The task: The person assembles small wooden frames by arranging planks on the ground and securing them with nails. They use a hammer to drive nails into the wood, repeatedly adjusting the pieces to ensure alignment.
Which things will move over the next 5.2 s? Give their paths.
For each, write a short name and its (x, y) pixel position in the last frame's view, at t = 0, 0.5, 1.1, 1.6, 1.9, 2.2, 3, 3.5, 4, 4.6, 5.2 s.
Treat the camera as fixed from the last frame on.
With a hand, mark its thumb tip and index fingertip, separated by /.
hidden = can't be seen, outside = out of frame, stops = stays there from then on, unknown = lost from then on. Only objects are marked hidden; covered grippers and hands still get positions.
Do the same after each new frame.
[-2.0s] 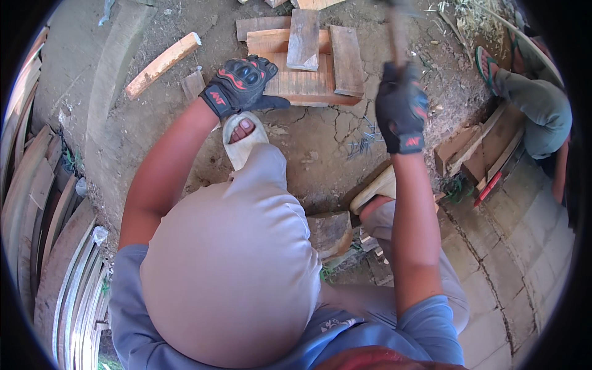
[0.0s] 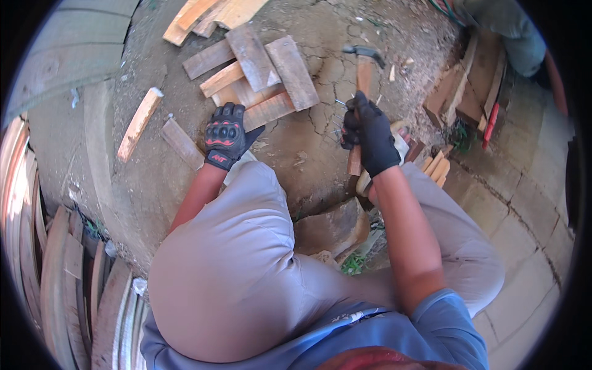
claw hammer with wooden handle: (362, 92) (364, 122) (460, 140) (452, 135) (450, 138) (450, 137) (458, 130) (461, 137) (458, 142) (444, 147) (407, 142)
short grey plank: (253, 57) (253, 57) (257, 51) (259, 77) (265, 82) (265, 83) (265, 78) stops
left hand: (261, 128)/(241, 109) (290, 114)/(272, 91) (245, 65)/(238, 77) (262, 98)/(254, 84) (266, 108)/(259, 98) (280, 115)/(257, 91) (316, 115)/(320, 93) (340, 110)/(343, 102) (340, 113)/(338, 106) (337, 133)/(340, 127) (286, 93)/(284, 90)
right hand: (357, 94)/(349, 109) (360, 127)/(356, 143) (476, 178)/(479, 166) (470, 172)/(473, 153) (468, 173)/(472, 154) (468, 172)/(473, 153) (474, 168)/(484, 141) (475, 173)/(479, 161) (470, 171)/(478, 163) (448, 176)/(455, 166) (402, 155)/(409, 163)

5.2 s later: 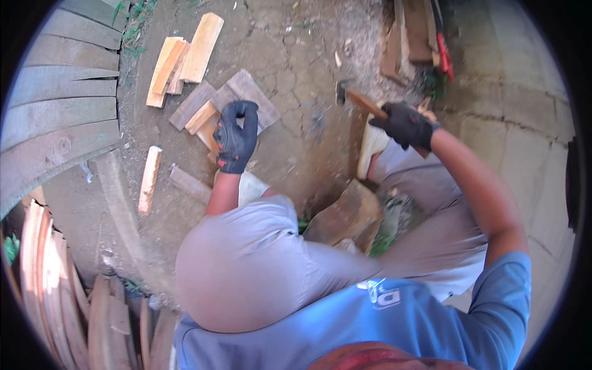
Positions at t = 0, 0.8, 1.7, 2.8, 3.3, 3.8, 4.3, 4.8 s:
claw hammer with wooden handle: (372, 108) (338, 107) (339, 102) (319, 129) (323, 126) (327, 123) (291, 95) (308, 84)
small wooden frame: (211, 127) (211, 127) (211, 127) (211, 127) (211, 127) (211, 127) (220, 127) (228, 132)
short grey-brown plank: (254, 96) (254, 96) (254, 96) (252, 92) (257, 90) (257, 93) (248, 87) (233, 84)
small metal nail: hidden hidden (261, 121) (279, 111) (286, 109) (290, 111) hidden hidden
left hand: (253, 110)/(252, 109) (266, 112)/(264, 110) (267, 117)/(267, 115) (280, 117)/(276, 110) (285, 117)/(281, 109) (284, 119)/(281, 111) (279, 113)/(278, 106) (273, 86)/(270, 85)
right hand: (371, 121)/(384, 127) (336, 109)/(341, 118) (337, 107)/(340, 117) (327, 148)/(334, 140) (331, 147)/(337, 140) (327, 146)/(334, 142) (282, 103)/(290, 111) (303, 99)/(310, 104)

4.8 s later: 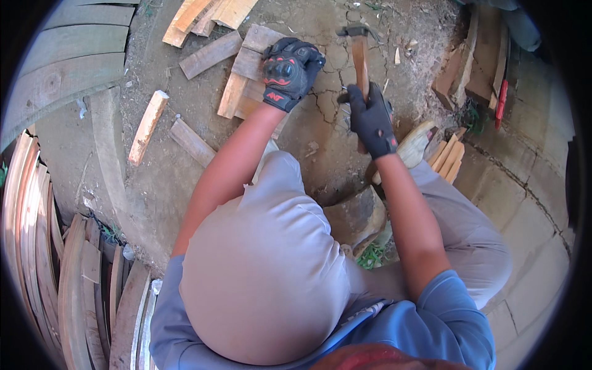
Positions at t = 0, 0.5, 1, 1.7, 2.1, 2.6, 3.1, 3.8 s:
claw hammer with wooden handle: (361, 72) (346, 54) (347, 47) (353, 53) (371, 91) (369, 84) (351, 87) (362, 96)
left hand: (320, 60)/(316, 58) (318, 60)/(315, 57) (320, 64)/(316, 42) (328, 62)/(328, 56) (328, 60)/(324, 55) (325, 57)/(320, 54) stops
right hand: (351, 87)/(354, 94) (323, 72)/(342, 79) (323, 54)/(335, 65) (343, 72)/(354, 81) (363, 115)/(372, 111) (361, 112)/(370, 108) (353, 113)/(363, 109) (354, 116)/(364, 117)

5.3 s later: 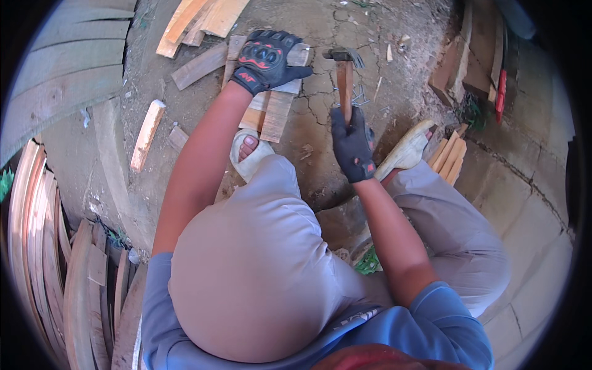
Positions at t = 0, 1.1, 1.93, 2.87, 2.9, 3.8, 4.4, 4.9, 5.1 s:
claw hammer with wooden handle: (345, 92) (339, 74) (322, 74) (343, 73) (339, 76) (342, 67) (334, 62) (334, 66) (350, 55)
short grey-brown plank: (273, 52) (256, 52) (255, 51) (272, 53) (274, 54) (273, 51) (274, 48) stops
left hand: (309, 71)/(297, 40) (301, 45)/(301, 38) (299, 46)/(298, 38) (282, 80)/(281, 31) (281, 82)/(281, 33) (281, 61)/(278, 32) stops
right hand: (333, 112)/(340, 118) (331, 100)/(340, 97) (321, 96)/(333, 98) (334, 101)/(343, 98) (333, 103)/(342, 100) (332, 99)/(340, 94) (327, 90)/(339, 89) (327, 93)/(339, 94) (328, 89)/(341, 89)

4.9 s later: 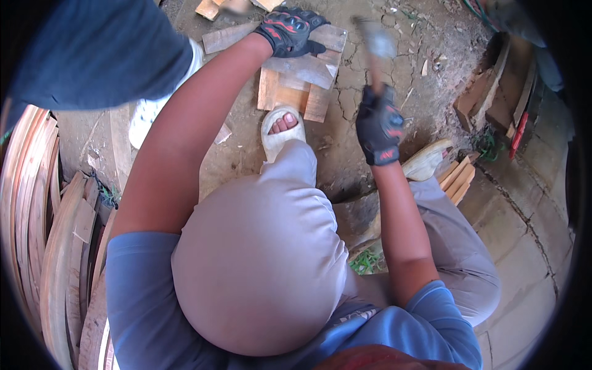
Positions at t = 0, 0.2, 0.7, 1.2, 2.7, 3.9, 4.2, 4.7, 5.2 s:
claw hammer with wooden handle: (375, 67) (394, 60) (364, 63) (407, 70) (389, 61) (360, 70) (366, 63) (396, 54) (366, 64)
right hand: (362, 90)/(373, 94) (367, 86)/(378, 89) (361, 85)/(371, 89) (374, 89)/(382, 92) (373, 89)/(383, 85) (360, 90)/(371, 94) (364, 80)/(376, 84) (367, 83)/(376, 85) (366, 88)/(377, 94)

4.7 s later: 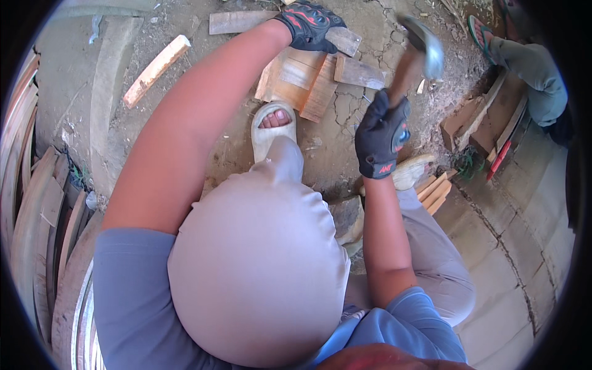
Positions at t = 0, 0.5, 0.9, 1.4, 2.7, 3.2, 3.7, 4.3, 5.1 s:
claw hammer with wooden handle: (406, 72) (372, 75) (382, 64) (373, 72) (390, 68) (387, 55) (425, 53) (368, 69) (419, 62)
short grey-brown plank: (331, 36) (328, 36) (330, 36) (332, 35) (330, 34) (325, 34) (326, 34) (329, 33) (317, 28)
left hand: (335, 50)/(343, 25) (333, 49)/(342, 26) (334, 46)/(342, 23) (335, 50)/(343, 26) (333, 49)/(339, 25) (329, 45)/(335, 21) (331, 49)/(337, 25) (330, 48)/(338, 21) outside
right hand: (373, 94)/(379, 97) (368, 97)/(375, 105) (370, 91)/(378, 94) (364, 92)/(373, 99) (372, 85)/(379, 93) (381, 79)/(391, 88) (388, 77)/(392, 84) (366, 86)/(377, 94) (412, 77)/(421, 85)

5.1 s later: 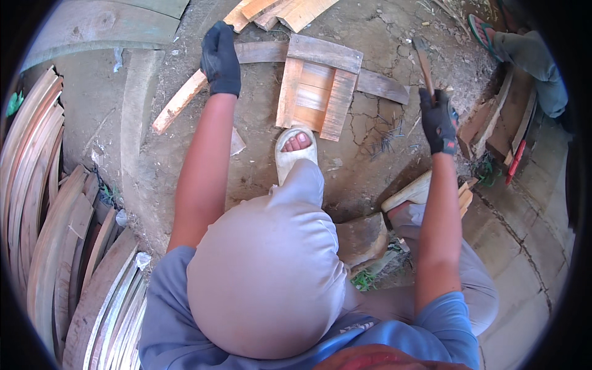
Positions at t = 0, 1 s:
left hand: (230, 28)/(226, 22) (276, 68)/(271, 60)
right hand: (421, 90)/(431, 97) (393, 112)/(407, 91)

